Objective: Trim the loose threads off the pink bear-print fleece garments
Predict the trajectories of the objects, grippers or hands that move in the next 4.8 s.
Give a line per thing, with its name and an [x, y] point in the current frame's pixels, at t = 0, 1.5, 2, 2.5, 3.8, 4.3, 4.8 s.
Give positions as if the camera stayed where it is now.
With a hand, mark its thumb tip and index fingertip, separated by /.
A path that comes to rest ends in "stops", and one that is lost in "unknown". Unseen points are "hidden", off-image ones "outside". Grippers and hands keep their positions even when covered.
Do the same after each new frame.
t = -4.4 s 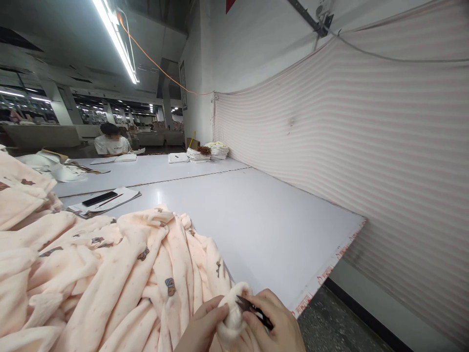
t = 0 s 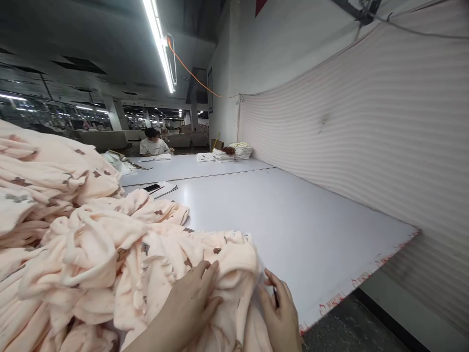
black thread snips: [276, 296] [250, 305] [237, 277] [232, 294] [197, 273] [243, 293] [265, 276]
tied bundle of pink bear-print fleece garments: [136, 269] [138, 273] [134, 280] [133, 279] [126, 268] [150, 246] [145, 251]
left hand: [212, 294]/[221, 268] [225, 278]/[232, 290] unknown
right hand: [261, 286]/[261, 273] [243, 305]/[239, 288] [233, 273]/[233, 270] [231, 293]/[229, 281] [198, 276]/[197, 271] [237, 289]/[235, 294] [254, 276]/[253, 276]

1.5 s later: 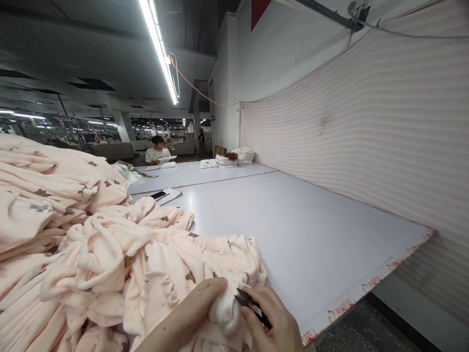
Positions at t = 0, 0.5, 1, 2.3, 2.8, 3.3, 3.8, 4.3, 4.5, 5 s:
black thread snips: [253, 306] [241, 281] [236, 297] [202, 276] [247, 296] [268, 279] [261, 296] [238, 328] [250, 308] [237, 314]
tied bundle of pink bear-print fleece garments: [147, 274] [143, 283] [141, 282] [134, 271] [157, 250] [153, 255] [147, 268] [138, 279] [136, 279] [134, 275]
right hand: [246, 306]/[242, 290] [237, 277]/[237, 274] [235, 296]/[233, 284] [203, 280]/[202, 275] [241, 292]/[240, 298] [257, 280]/[256, 279] [253, 290]/[253, 293] [229, 329]/[235, 316] [238, 304]/[241, 305] [233, 310]/[228, 311]

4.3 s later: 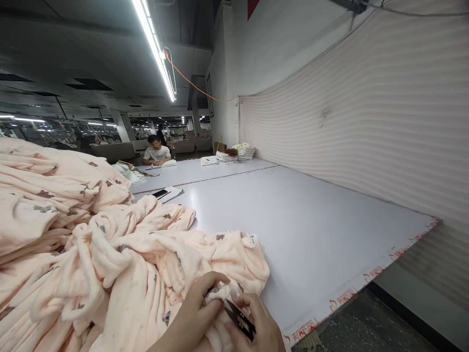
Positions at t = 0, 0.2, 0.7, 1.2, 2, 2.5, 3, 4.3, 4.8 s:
black thread snips: [240, 319] [250, 300] [238, 306] [243, 307] [251, 319] [245, 265] [286, 307] [261, 264] [244, 284]
tied bundle of pink bear-print fleece garments: [139, 274] [137, 274] [134, 271] [133, 266] [134, 270] [138, 277] [148, 255] [140, 270] [141, 267]
left hand: [214, 304]/[225, 291] [220, 303]/[225, 304] [226, 304]/[229, 303] [223, 296]/[227, 296] [204, 304]/[208, 305] unknown
right hand: [230, 320]/[236, 307] [239, 296]/[242, 297] [234, 302]/[229, 303] [234, 306]/[231, 292] [236, 332]/[232, 310] [242, 264]/[242, 255] [270, 288]/[272, 299] [254, 263]/[254, 255] [234, 279]/[231, 273]

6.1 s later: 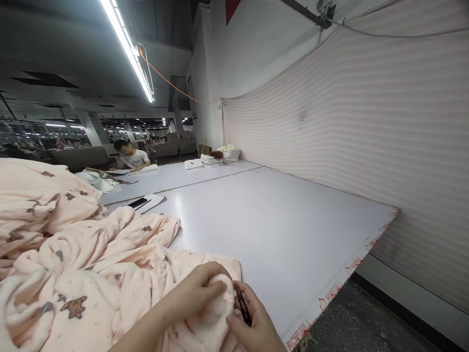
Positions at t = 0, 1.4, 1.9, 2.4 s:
black thread snips: [243, 305] [234, 265] hidden hidden
tied bundle of pink bear-print fleece garments: [114, 284] [105, 304] [104, 296] [101, 290]
right hand: [228, 315]/[228, 286] [230, 265]/[231, 262] unknown

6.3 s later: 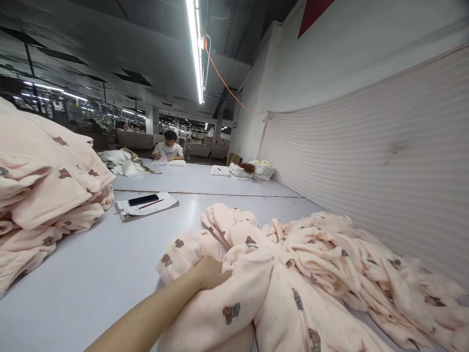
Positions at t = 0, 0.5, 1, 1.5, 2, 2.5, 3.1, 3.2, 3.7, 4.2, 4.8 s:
tied bundle of pink bear-print fleece garments: [282, 269] outside outside hidden hidden hidden hidden hidden hidden hidden hidden
left hand: [235, 268]/[222, 278] outside unknown

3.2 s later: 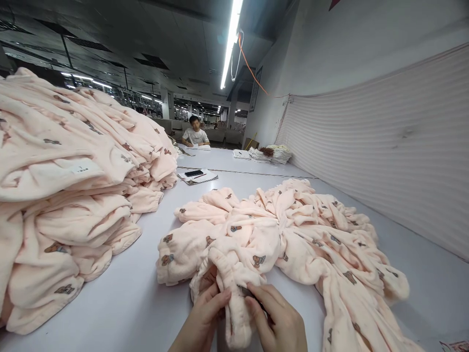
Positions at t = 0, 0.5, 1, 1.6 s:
black thread snips: [256, 303] [267, 301] [274, 294] [261, 276]
left hand: [232, 288]/[240, 271] [236, 286]/[243, 273] [228, 285]/[232, 269] [225, 309]/[243, 296]
right hand: [251, 300]/[244, 286] [258, 301]/[251, 288] [267, 288]/[266, 280] [260, 275]/[259, 278]

